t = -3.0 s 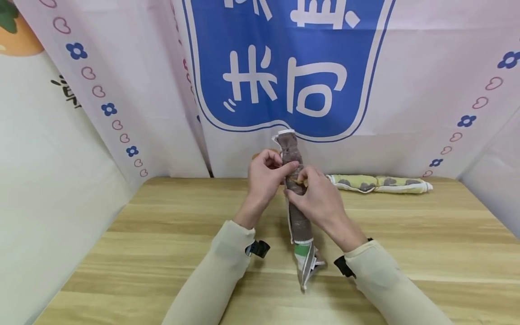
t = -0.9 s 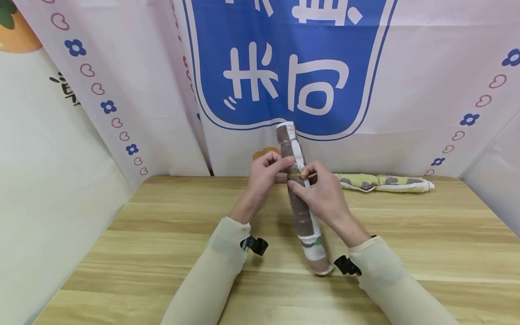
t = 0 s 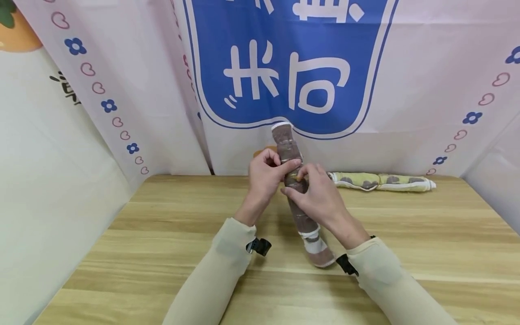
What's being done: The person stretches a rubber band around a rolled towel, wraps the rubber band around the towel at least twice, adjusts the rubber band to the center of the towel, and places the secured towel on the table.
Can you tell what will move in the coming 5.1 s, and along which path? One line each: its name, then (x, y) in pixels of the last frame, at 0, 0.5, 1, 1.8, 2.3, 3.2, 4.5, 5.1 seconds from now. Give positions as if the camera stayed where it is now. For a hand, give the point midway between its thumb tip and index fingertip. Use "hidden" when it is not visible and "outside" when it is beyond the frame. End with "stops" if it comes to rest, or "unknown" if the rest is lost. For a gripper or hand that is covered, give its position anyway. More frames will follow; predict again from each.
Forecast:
right hand: (286, 184) (291, 178) (288, 181) (288, 182) (293, 182) (288, 187) (296, 184) (289, 184)

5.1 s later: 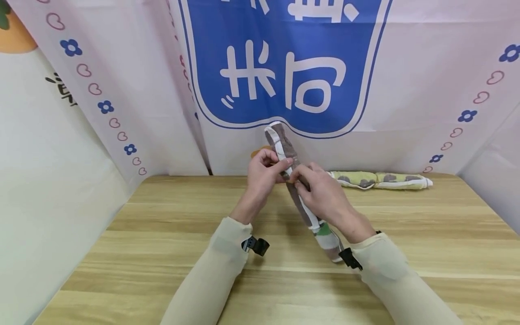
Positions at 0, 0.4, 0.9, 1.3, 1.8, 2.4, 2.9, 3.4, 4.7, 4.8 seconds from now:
brown rolled towel: (300, 194) (292, 177) (294, 175) (302, 173) (304, 180) (317, 181) (341, 185) (360, 184) (378, 192) (379, 192)
yellow rubber band: (291, 179) (286, 168) (284, 170) (292, 169) (297, 179) (311, 183) (336, 186) (355, 186) (374, 192) (373, 192)
left hand: (278, 161) (265, 154) (258, 159) (249, 158) (255, 167) (268, 175) (293, 182) (311, 186) (330, 192) (331, 193)
right hand: (287, 183) (290, 174) (296, 179) (306, 178) (312, 179) (326, 183) (350, 188) (367, 186) (385, 190) (385, 190)

